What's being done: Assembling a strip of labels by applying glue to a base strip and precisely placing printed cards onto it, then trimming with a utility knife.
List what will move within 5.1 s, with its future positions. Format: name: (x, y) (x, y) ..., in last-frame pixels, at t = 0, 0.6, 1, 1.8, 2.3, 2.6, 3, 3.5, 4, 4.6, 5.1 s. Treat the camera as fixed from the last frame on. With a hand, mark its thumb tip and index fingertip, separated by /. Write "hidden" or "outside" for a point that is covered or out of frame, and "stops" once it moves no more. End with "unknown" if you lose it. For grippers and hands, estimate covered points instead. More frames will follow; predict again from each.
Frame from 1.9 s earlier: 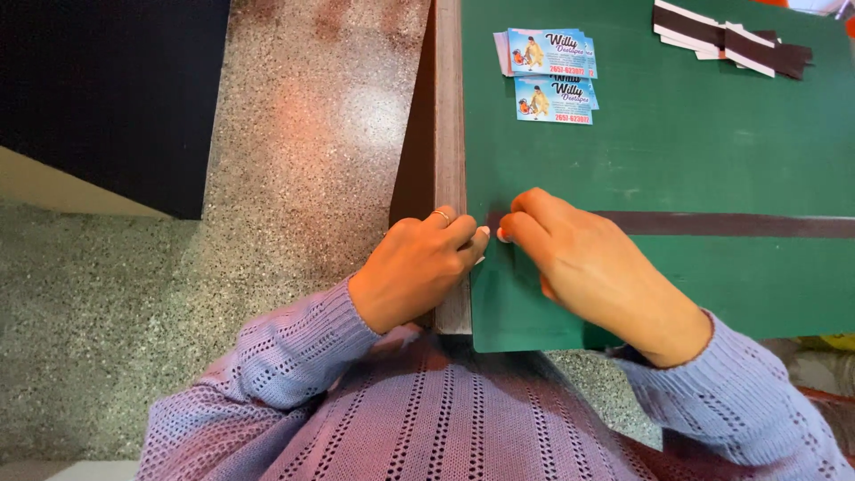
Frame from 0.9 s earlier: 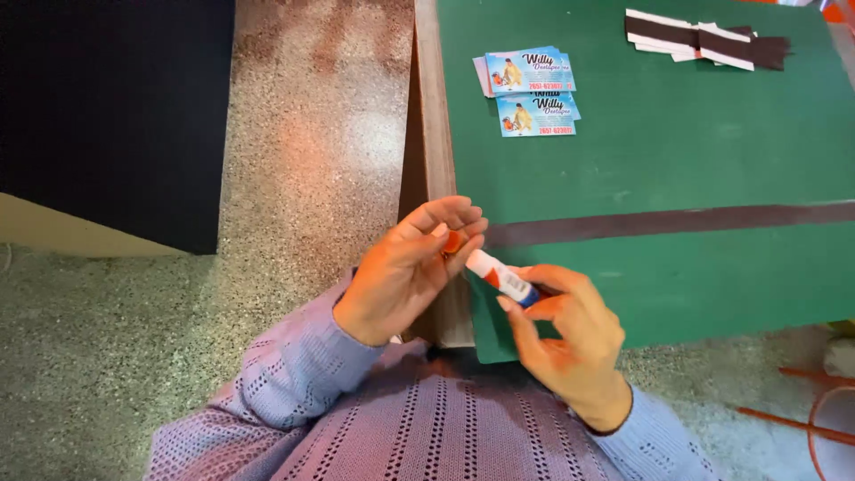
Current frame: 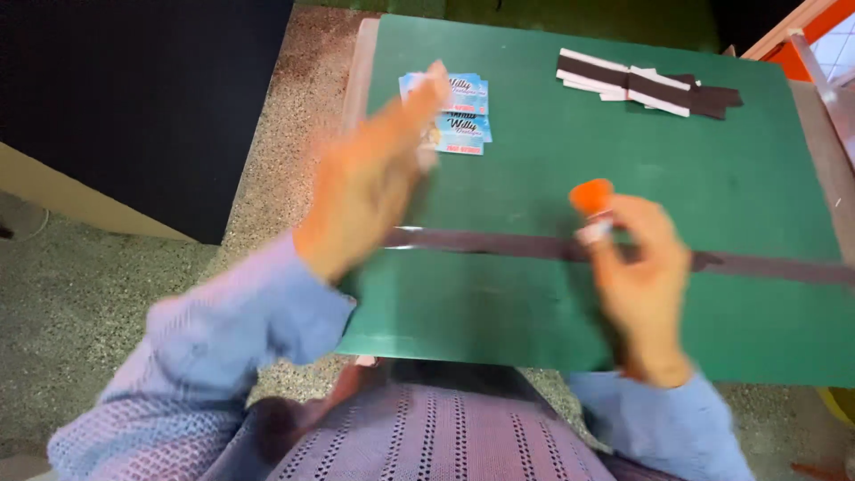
glue stick: (597, 224) (752, 187) (736, 192) stops
orange glue stick cap: (590, 196) (785, 172) (782, 144) hidden hidden hidden hidden hidden hidden hidden hidden
blue printed Willy card: (450, 92) (443, 96) (456, 77) (418, 229) (419, 238) stops
left hand: (421, 118)/(443, 77) (411, 114)/(402, 123) (438, 86)/(429, 92) (295, 218)/(289, 194) (316, 218)/(317, 210) (323, 220)/(321, 211) (333, 224)/(331, 211) (365, 248)/(355, 228) (391, 293)/(381, 234) (389, 286)/(382, 237) (382, 271)/(382, 232)
right hand: (588, 227)/(597, 214) (736, 197)/(773, 189) (658, 208)/(699, 173) (422, 252)/(419, 240) (423, 261)/(420, 248) (421, 262)/(418, 249) (419, 261)/(418, 248) (418, 259)/(417, 247) (418, 259)/(416, 248) (419, 255)/(417, 247) (331, 337)/(373, 223)

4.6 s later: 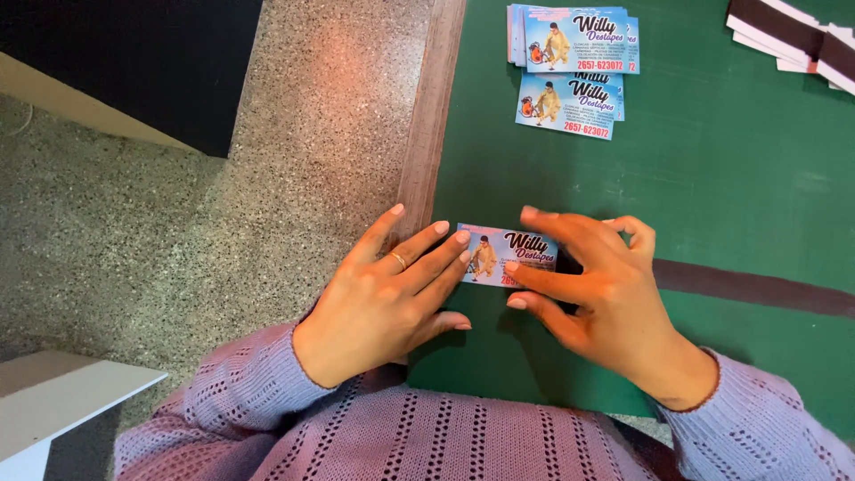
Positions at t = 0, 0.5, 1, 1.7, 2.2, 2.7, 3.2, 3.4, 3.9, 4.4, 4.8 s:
blue printed Willy card: (576, 40) (576, 40) (576, 40) (569, 46) (577, 51) (581, 463) (621, 277) (615, 276) stops
left hand: (471, 322)/(467, 260) (465, 307)/(469, 256) (472, 312)/(465, 260) (405, 257)/(404, 253) (383, 280)/(376, 275) outside/(564, 475) (562, 372)/(544, 279) (557, 373)/(541, 275) (554, 372)/(546, 274) (558, 380)/(550, 275) (557, 378)/(548, 274)
right hand: (513, 291)/(512, 279) (408, 397)/(460, 246) (447, 379)/(514, 247) (602, 84)/(588, 52) (639, 73)/(631, 105) outside/(589, 447) (620, 302)/(620, 291) (612, 300)/(613, 290) (607, 296)/(608, 283) stops

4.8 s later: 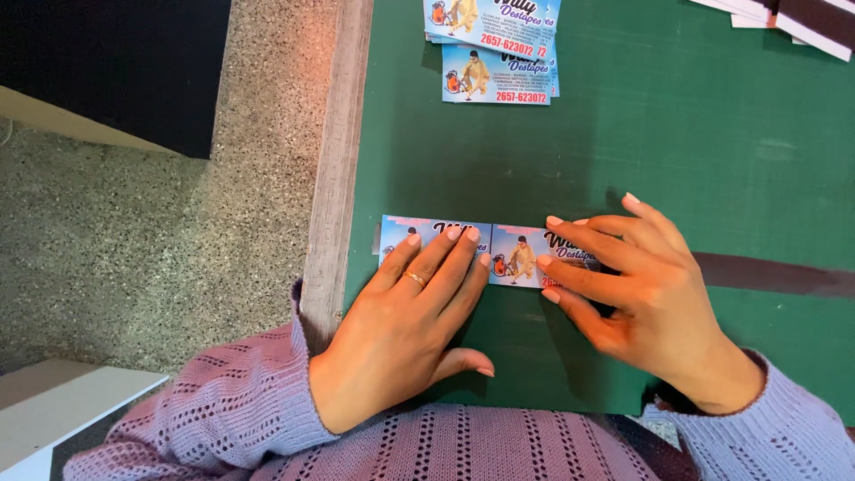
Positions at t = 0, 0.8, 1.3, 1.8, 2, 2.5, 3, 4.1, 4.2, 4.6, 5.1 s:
left hand: (497, 371)/(482, 263) (495, 369)/(480, 256) (495, 367)/(480, 257) (495, 366)/(493, 265) (494, 367)/(494, 263) (495, 368)/(493, 263) (495, 364)/(497, 265) (493, 361)/(498, 267) (493, 359)/(497, 267) (488, 352)/(490, 263) (491, 355)/(501, 266)
right hand: (547, 286)/(545, 271) (547, 288)/(543, 270) (546, 286)/(543, 270) (546, 285)/(543, 271) (548, 284)/(543, 271) (548, 285)/(543, 272) (548, 284)/(544, 273) (542, 296)/(543, 270) (537, 302)/(543, 268) (452, 408)/(483, 249) (504, 390)/(557, 250)

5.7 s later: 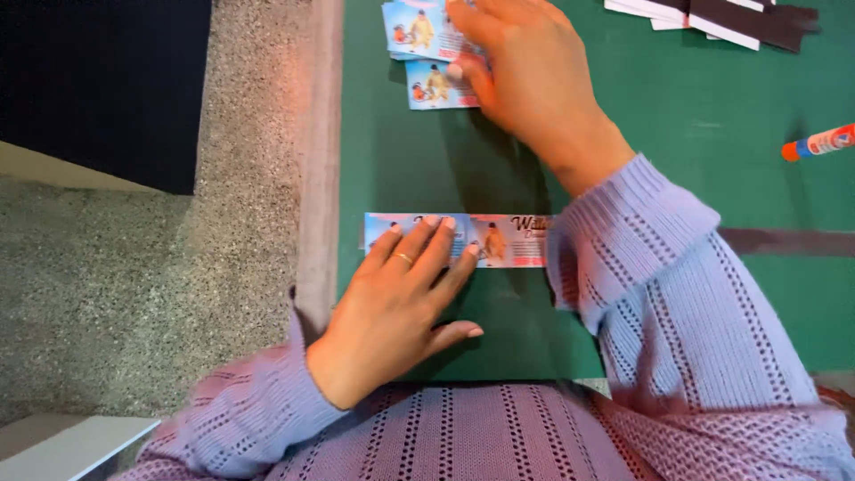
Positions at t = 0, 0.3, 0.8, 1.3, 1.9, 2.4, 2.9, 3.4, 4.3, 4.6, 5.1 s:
blue printed Willy card: (441, 32) (447, 35) (625, 117) (626, 245) (616, 243) (616, 241) (616, 242) (616, 241) (625, 242) stops
left hand: (480, 336)/(473, 254) (475, 337)/(464, 252) (476, 333)/(476, 252) (548, 297)/(530, 261) (559, 291)/(565, 243) (560, 291)/(568, 243) (539, 291)/(579, 249) (531, 294)/(581, 249) (545, 298)/(567, 259) (547, 292)/(577, 250) (558, 286)/(582, 247)
right hand: (457, 79)/(456, 23) (459, 73)/(448, 18) (637, 182)/(639, 136) (636, 271)/(633, 253) (627, 266)/(620, 253) (625, 264)/(618, 252) (625, 264)/(617, 252) (626, 263)/(617, 252) (576, 372)/(573, 238) (568, 365)/(581, 237) (589, 341)/(613, 232)

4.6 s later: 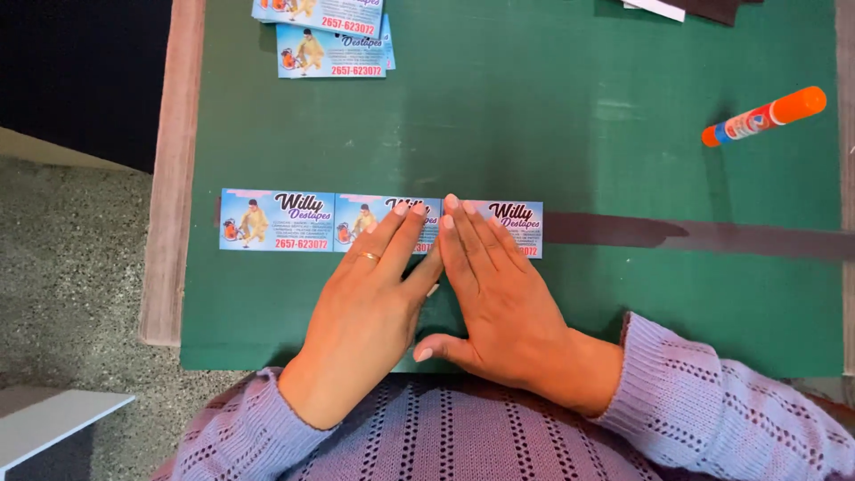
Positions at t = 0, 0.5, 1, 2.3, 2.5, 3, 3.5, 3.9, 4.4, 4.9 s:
blue printed Willy card: (334, 12) (334, 12) (334, 12) (334, 12) (334, 12) (338, 4) (418, 42) (690, 268) (612, 245) (602, 236)
left hand: (414, 282)/(443, 237) (423, 276)/(445, 235) (416, 277)/(444, 236) (342, 318)/(280, 313) (248, 245)/(193, 256) (294, 35)/(292, 4) (317, 32)/(322, 33) (700, 323)/(703, 281) (547, 248)/(549, 238) (536, 247)/(537, 237)
right hand: (415, 361)/(441, 223) (453, 337)/(489, 220) (510, 297)/(510, 237) (658, 149)/(666, 124) (647, 194)/(657, 173) (699, 353)/(700, 344) (760, 381)/(784, 337) (674, 323)/(699, 265) (619, 266)/(613, 257) (606, 262)/(603, 252)

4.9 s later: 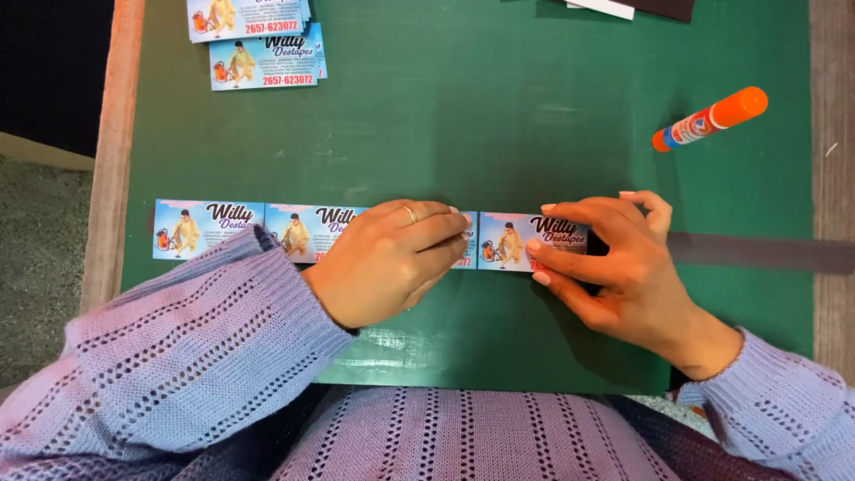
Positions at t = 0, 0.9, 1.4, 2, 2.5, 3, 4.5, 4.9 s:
glue stick: (687, 130) (687, 130) (687, 130) (687, 130) (687, 130) (694, 181) (736, 238) (650, 229)
orange glue stick cap: (739, 107) (739, 107) (739, 107) (739, 107) (739, 107) (728, 164) hidden hidden
left hand: (459, 252)/(463, 242) (463, 252)/(465, 243) (470, 264)/(490, 254) (462, 268)/(487, 256) (443, 246)/(482, 247) outside (550, 344)/(524, 296) (548, 341)/(524, 292)
right hand: (536, 268)/(531, 258) (537, 267)/(525, 253) (543, 295)/(540, 251) (455, 352)/(523, 229) (804, 205)/outside (653, 210)/(653, 194) (733, 236)/(740, 217) (663, 235)/(659, 212)

